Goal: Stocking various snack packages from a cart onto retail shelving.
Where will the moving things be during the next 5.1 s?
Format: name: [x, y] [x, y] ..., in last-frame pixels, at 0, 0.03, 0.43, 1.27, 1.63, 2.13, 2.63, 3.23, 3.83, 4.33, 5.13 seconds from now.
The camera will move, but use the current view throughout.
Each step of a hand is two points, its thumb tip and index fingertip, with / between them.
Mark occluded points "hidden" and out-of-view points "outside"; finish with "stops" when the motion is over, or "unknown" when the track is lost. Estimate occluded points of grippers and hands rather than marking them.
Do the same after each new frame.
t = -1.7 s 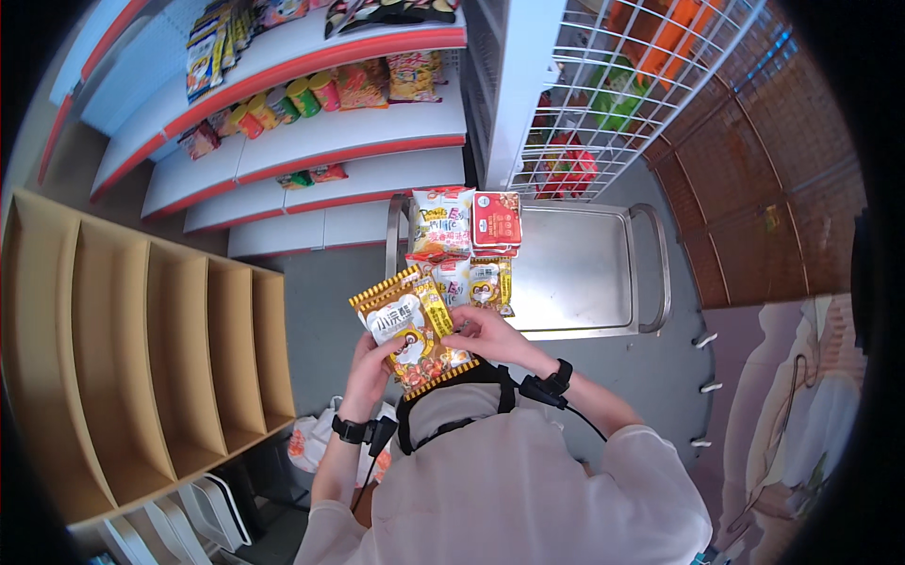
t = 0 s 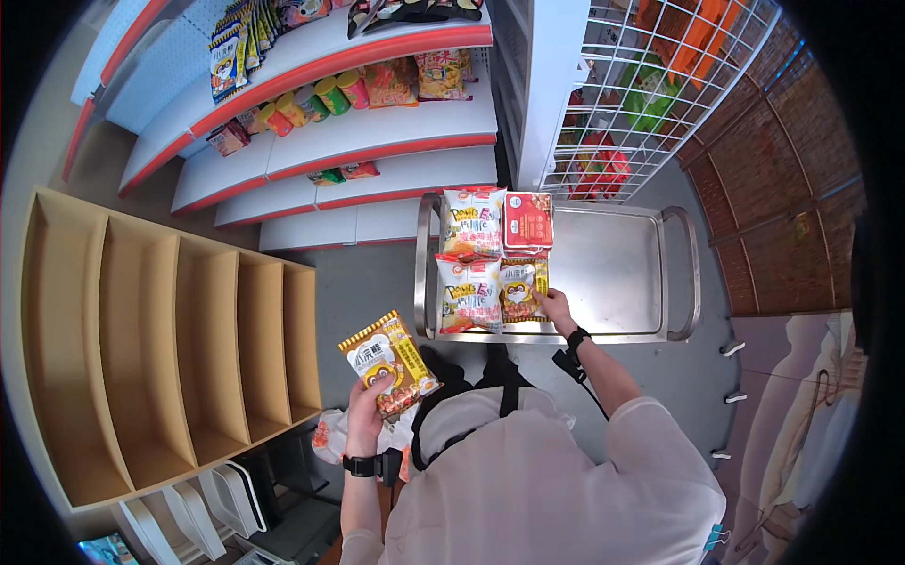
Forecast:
yellow-brown noodle snack packet: [389, 367] [388, 365] [386, 364] [385, 363] [415, 348] [505, 316] [525, 292] stops
left hand: [389, 376]/[387, 365] [388, 376]/[386, 364] [388, 373]/[387, 362] [392, 367]/[396, 358] [415, 351]/[419, 342] [425, 351]/[432, 341] [389, 376]/[394, 369] [426, 349]/[433, 345] [405, 351]/[412, 348] [363, 334]/[368, 329] [209, 217]/[205, 205]
right hand: [533, 293]/[535, 296] [532, 292]/[534, 296] [533, 288]/[531, 292] [540, 288]/[547, 288] [524, 322]/[524, 317] [519, 333]/[521, 320] [531, 307]/[538, 302] [542, 304]/[553, 301] [559, 309]/[569, 305] [522, 287]/[522, 286] [320, 224]/[325, 213]

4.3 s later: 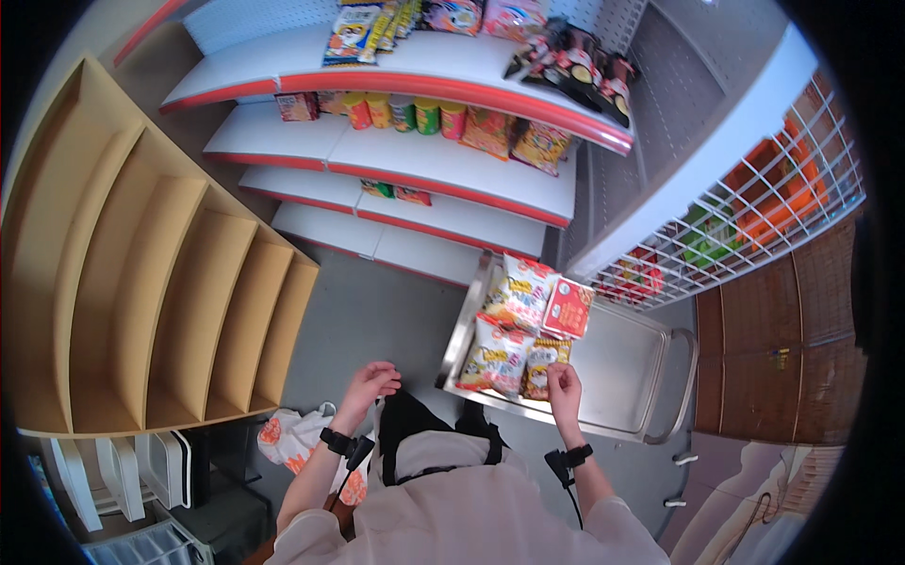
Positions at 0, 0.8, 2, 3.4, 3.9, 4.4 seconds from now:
blue noodle snack packet: hidden [359, 13] [367, 21] [278, 248] [331, 342] [442, 398]
blue noodle snack packet: hidden [356, 21] [362, 23] [269, 258] [322, 352] [417, 413]
blue noodle snack packet: [355, 34] [355, 34] [362, 33] [268, 277] [317, 367] [402, 424]
left hand: [388, 370]/[392, 366] [266, 187]/[265, 171] [354, 43]/[358, 23] [268, 286]/[285, 259] [304, 372]/[328, 345] [393, 434]/[406, 407]
right hand: [550, 369]/[550, 369] [400, 254]/[408, 244] [377, 41]/[396, 34] [300, 267]/[311, 268] [360, 366]/[361, 361] [444, 427]/[447, 403]

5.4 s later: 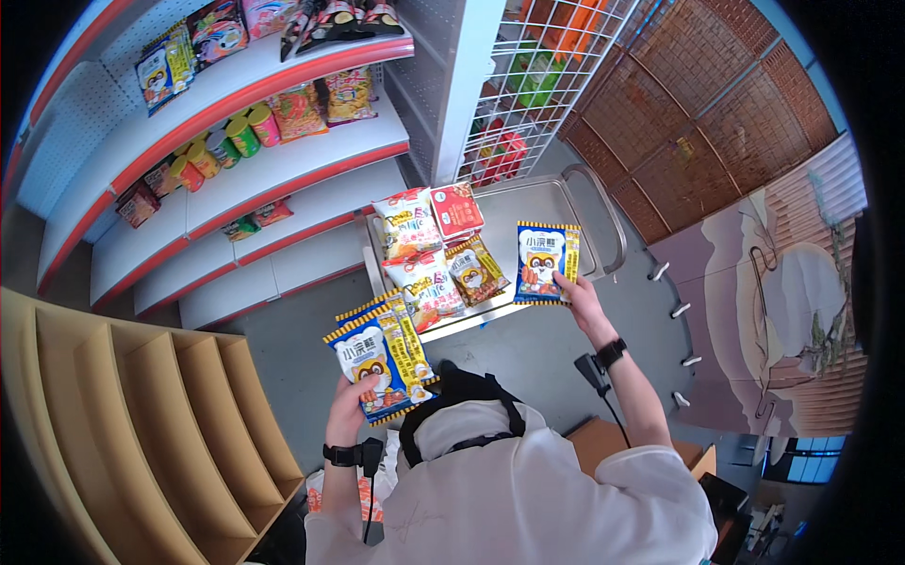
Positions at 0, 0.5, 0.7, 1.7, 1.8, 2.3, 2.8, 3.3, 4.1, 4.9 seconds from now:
blue noodle snack packet: [546, 263] [510, 226] [499, 219] [488, 215] stops
blue noodle snack packet: [387, 350] [400, 354] [420, 349] [438, 332] [439, 328] [460, 296] [498, 234] [490, 215] [485, 215] [492, 212]
blue noodle snack packet: [376, 363] [389, 372] [409, 370] [440, 354] [442, 348] [456, 319] [439, 321] [424, 342] [434, 357] [473, 285]
left hand: [375, 377]/[374, 355] [396, 385]/[382, 370] [419, 382]/[401, 371] [450, 359]/[430, 349] [452, 354]/[432, 343] [467, 326]/[453, 310] [448, 327]/[437, 316] [433, 350]/[420, 340] [441, 365]/[428, 360] [477, 312]/[464, 300]
right hand: [558, 274]/[552, 273] [517, 230]/[518, 231] [507, 222]/[505, 224] [498, 219]/[508, 221] [503, 220]/[510, 218] [492, 296]/[476, 296] [523, 252]/[513, 246] [502, 225]/[504, 220] [504, 219]/[513, 210] [504, 286]/[491, 276]

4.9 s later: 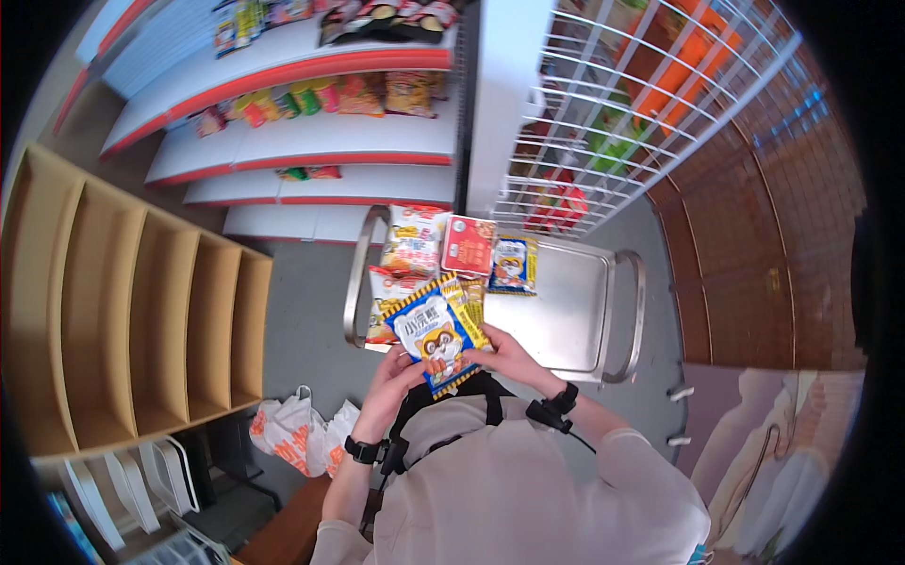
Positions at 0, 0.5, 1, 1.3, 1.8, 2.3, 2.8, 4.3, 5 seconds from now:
blue noodle snack packet: [437, 333] [547, 255] [518, 261] [516, 262] [516, 263] [512, 264] [510, 264] [510, 264] hidden
left hand: [419, 364]/[419, 344] [370, 389]/[373, 378] [368, 406]/[369, 396] [368, 403]/[370, 393] [370, 398]/[373, 389] [372, 395]/[377, 387] [368, 391]/[369, 382] [162, 150]/[164, 136] [226, 34]/[241, 17]
right hand: [468, 351]/[464, 333] [545, 267]/[550, 268] [524, 271]/[530, 270] [521, 274]/[527, 275] [520, 281]/[530, 280] [522, 282]/[533, 278] [545, 279]/[552, 279] [227, 92]/[241, 79] [241, 39]/[268, 28]

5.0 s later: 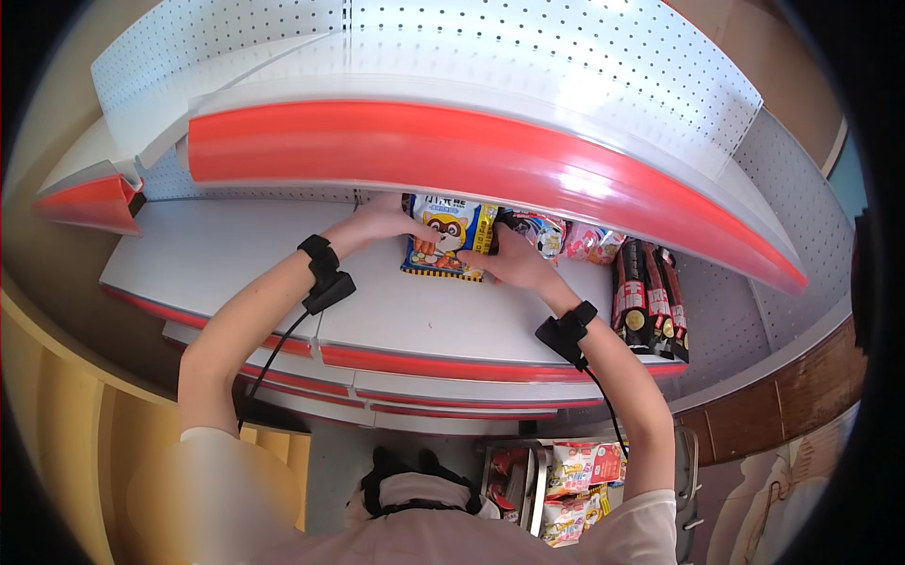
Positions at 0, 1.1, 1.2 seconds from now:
bunch of blue noodle snack packets: [448, 234] [429, 233] [426, 235]
right hand: [459, 258]/[481, 243] [445, 266]/[445, 222] [444, 269]/[442, 226]

